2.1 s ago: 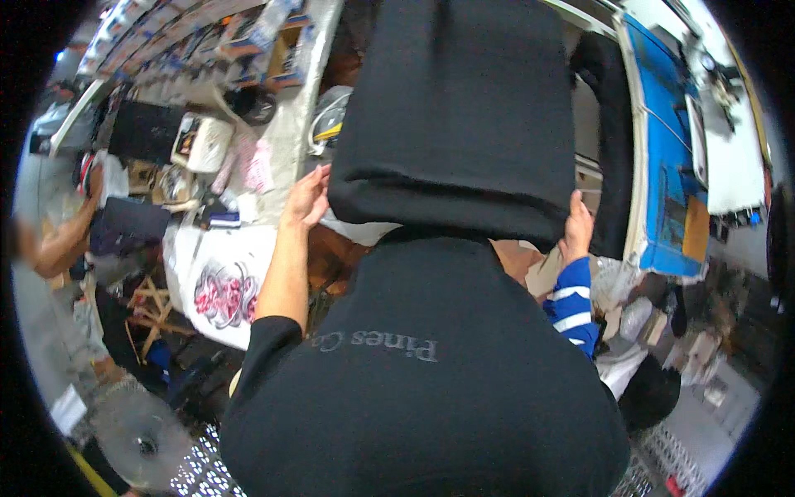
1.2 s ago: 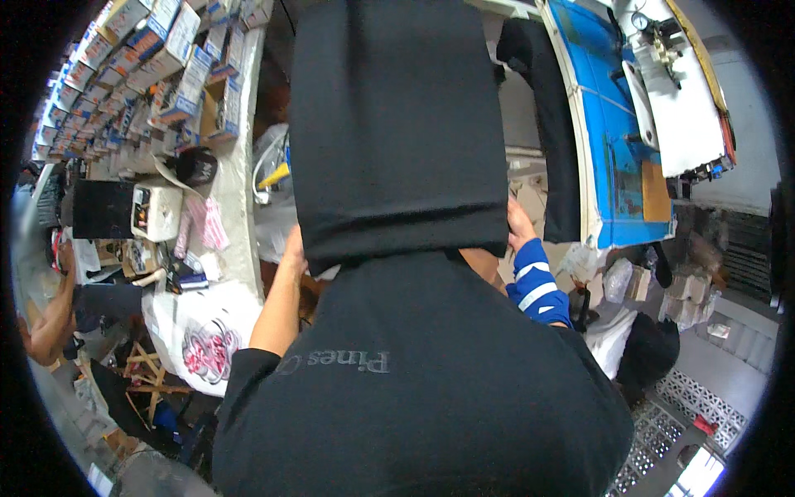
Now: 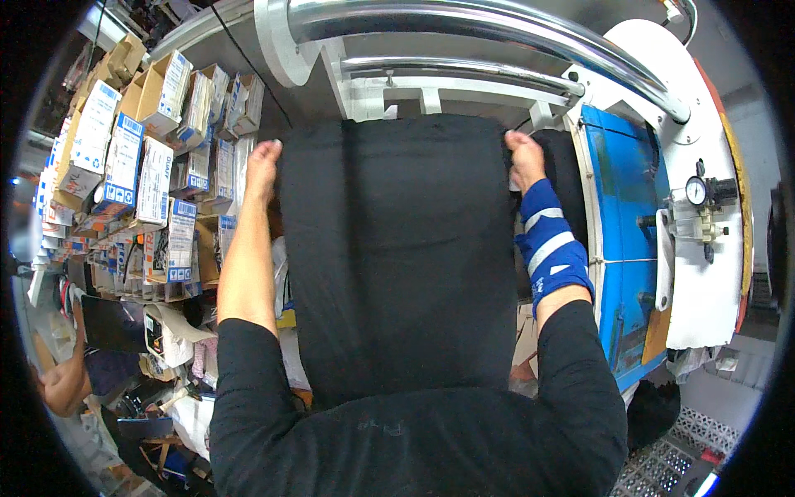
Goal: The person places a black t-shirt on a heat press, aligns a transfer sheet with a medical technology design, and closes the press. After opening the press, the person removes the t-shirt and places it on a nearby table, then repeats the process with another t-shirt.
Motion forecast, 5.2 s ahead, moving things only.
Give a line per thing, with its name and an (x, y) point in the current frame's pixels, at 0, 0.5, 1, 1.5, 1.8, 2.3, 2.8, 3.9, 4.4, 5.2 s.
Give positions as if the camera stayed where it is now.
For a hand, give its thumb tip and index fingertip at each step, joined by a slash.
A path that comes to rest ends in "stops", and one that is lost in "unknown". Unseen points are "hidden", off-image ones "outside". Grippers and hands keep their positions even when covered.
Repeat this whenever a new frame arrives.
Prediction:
left hand: (277, 141)/(282, 142) (373, 166)/(365, 137) (284, 165)/(296, 168) (272, 165)/(270, 169) (275, 161)/(272, 166) (277, 182)/(263, 175) (294, 347)/(303, 336) (303, 358)/(307, 350) (413, 410)/(424, 389) (228, 350)/(226, 348)
right hand: (505, 132)/(500, 132) (398, 165)/(412, 132) (502, 160)/(494, 160) (518, 157)/(520, 159) (522, 160)/(525, 163) (519, 182)/(529, 179) (521, 329)/(510, 326) (526, 331)/(516, 329) (427, 401)/(429, 378) (477, 380)/(484, 380)

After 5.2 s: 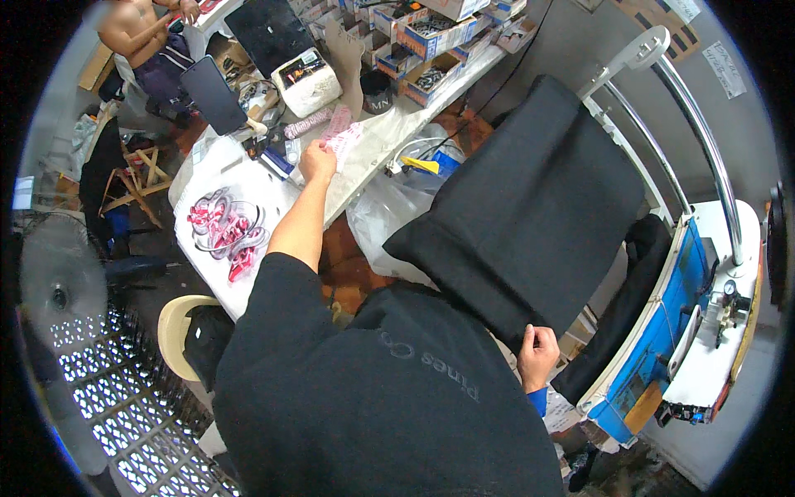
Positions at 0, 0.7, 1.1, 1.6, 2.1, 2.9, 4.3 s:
small pink logo transfer sheet: (340, 140) (331, 122) (549, 240) (570, 248) (571, 250) (609, 194) (607, 191)
left hand: (327, 148)/(324, 146) (332, 113)/(332, 111) (548, 259)/(550, 251) (586, 130)/(597, 134) (613, 174)/(620, 180) (580, 206)/(597, 186) (587, 205)/(593, 182)
right hand: (530, 328)/(531, 334) (528, 323)/(529, 326) (553, 264)/(555, 257) (578, 264)/(579, 262) (578, 264)/(579, 264) (629, 219)/(625, 224) (593, 215)/(608, 207)

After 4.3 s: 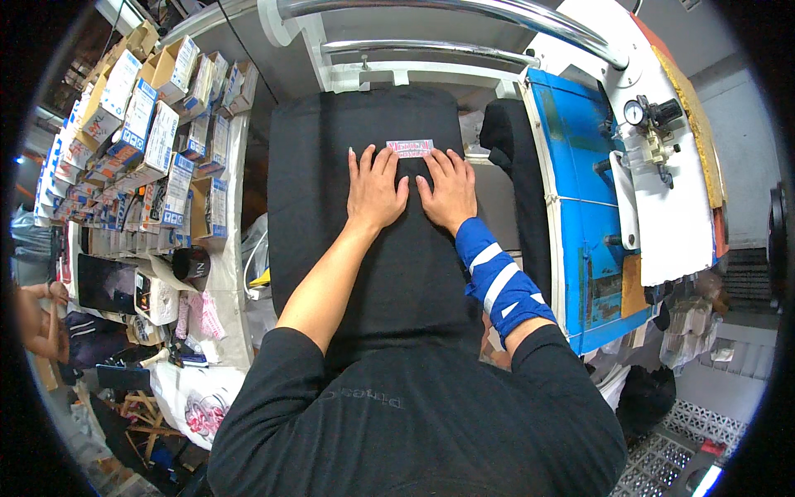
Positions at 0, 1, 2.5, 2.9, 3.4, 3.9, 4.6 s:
left hand: (404, 179)/(393, 153) (400, 177)/(392, 154) (399, 177)/(391, 154) (399, 177)/(390, 154) (373, 162)/(368, 150) (374, 161)/(367, 149) (394, 309)/(401, 299)
right hand: (421, 179)/(430, 155) (418, 176)/(427, 154) (420, 175)/(427, 154) (419, 176)/(426, 155) (467, 139)/(459, 146) (476, 137)/(473, 135) (662, 301)/(670, 297)

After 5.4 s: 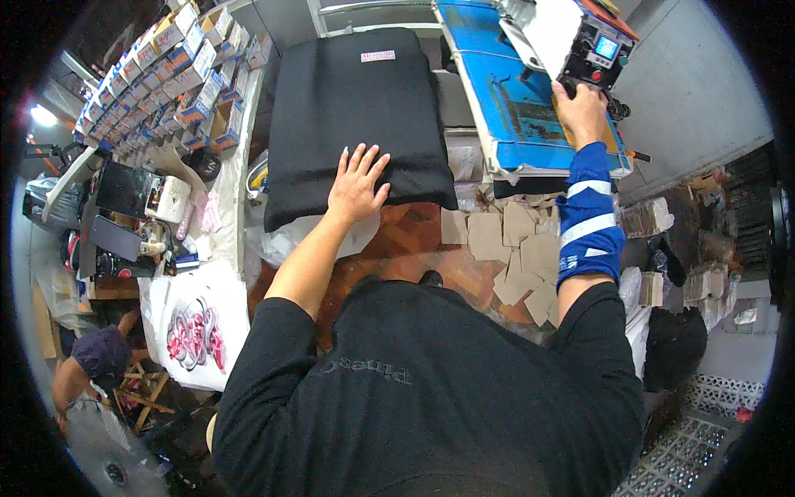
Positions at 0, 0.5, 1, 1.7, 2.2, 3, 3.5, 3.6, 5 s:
blue and white heat press head: (534, 68) (452, 61) (379, 74) (328, 68) stops
black t-shirt with Medical Technology print: (515, 188) (515, 188) (515, 188) (515, 188) (552, 198) (515, 316) (577, 267) (571, 258) (572, 190)
left hand: (386, 185)/(386, 155) (313, 164)/(303, 148) (222, 195)/(208, 182) (509, 159)/(509, 163) (511, 138)/(512, 141) (483, 354)/(467, 348) (545, 301)/(535, 297) (542, 288)/(531, 285) (487, 188)/(494, 176)
right hand: (554, 83)/(574, 86) (449, 79)/(487, 58) (371, 80)/(402, 37) (504, 155)/(506, 156) (660, 198)/(638, 195) (571, 323)/(566, 319) (630, 244)/(630, 234) (626, 233)/(626, 224) (648, 177)/(647, 170)

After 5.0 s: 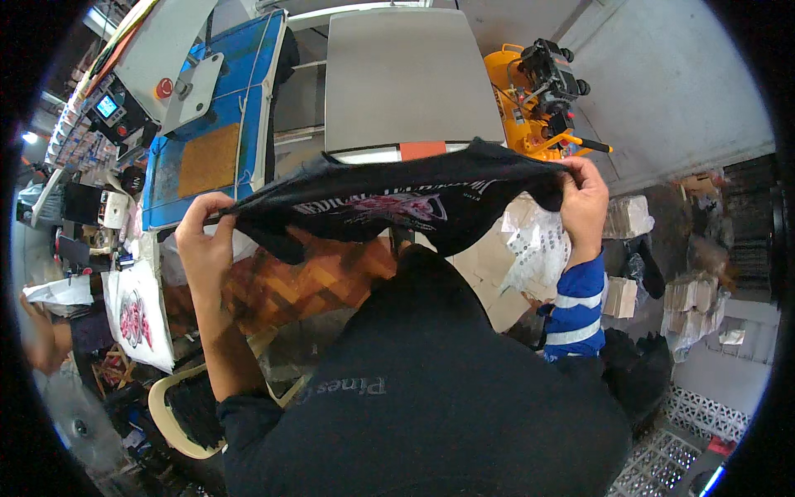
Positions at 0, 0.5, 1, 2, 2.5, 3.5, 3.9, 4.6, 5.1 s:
black t-shirt with Medical Technology print: (391, 199) (406, 170) (378, 176) (400, 99) (404, 71) (407, 95) (404, 82) (406, 95) (408, 100)
left hand: (235, 217)/(230, 207) (255, 181)/(258, 181) (205, 199)/(202, 184) (181, 101)/(176, 92) outside (379, 27)/(375, 17) (353, 91)/(336, 69) (311, 167)/(320, 171) (315, 180)/(318, 185)
right hand: (559, 173)/(557, 163) (564, 146)/(560, 151) (574, 147)/(573, 144) (632, 89)/(625, 79) outside (410, 26)/(415, 17) (452, 70)/(467, 53) (517, 151)/(510, 156) (493, 105)/(501, 103)

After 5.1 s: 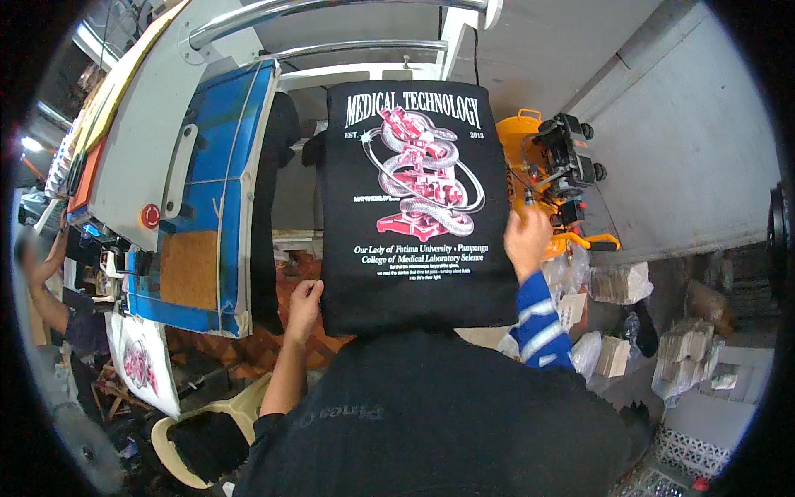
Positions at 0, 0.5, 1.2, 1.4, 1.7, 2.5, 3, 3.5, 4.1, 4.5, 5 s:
blue and white heat press head: (176, 174) (176, 174) (176, 174) (176, 174) (176, 174) (176, 174) (175, 180) (231, 187) (381, 141) (430, 139) (450, 150)
black t-shirt with Medical Technology print: (417, 199) (407, 204) (421, 219) stops
left hand: (320, 282)/(323, 284) (307, 346)/(302, 341) (412, 289)/(408, 254) (422, 290)/(416, 255) (424, 282)/(423, 251) (152, 269)/(138, 259) (146, 218)/(128, 223) (243, 251)/(204, 235) (188, 376)/(186, 371) (243, 375)/(246, 375) (179, 293)/(187, 295)
right hand: (506, 216)/(515, 211) (395, 105)/(408, 90) (463, 277)/(487, 252) (448, 283)/(468, 255) (453, 271)/(467, 245) (592, 387)/(594, 376) outside (489, 352)/(479, 355) (403, 177)/(491, 167) (505, 176)/(559, 171) (544, 189)/(579, 183)

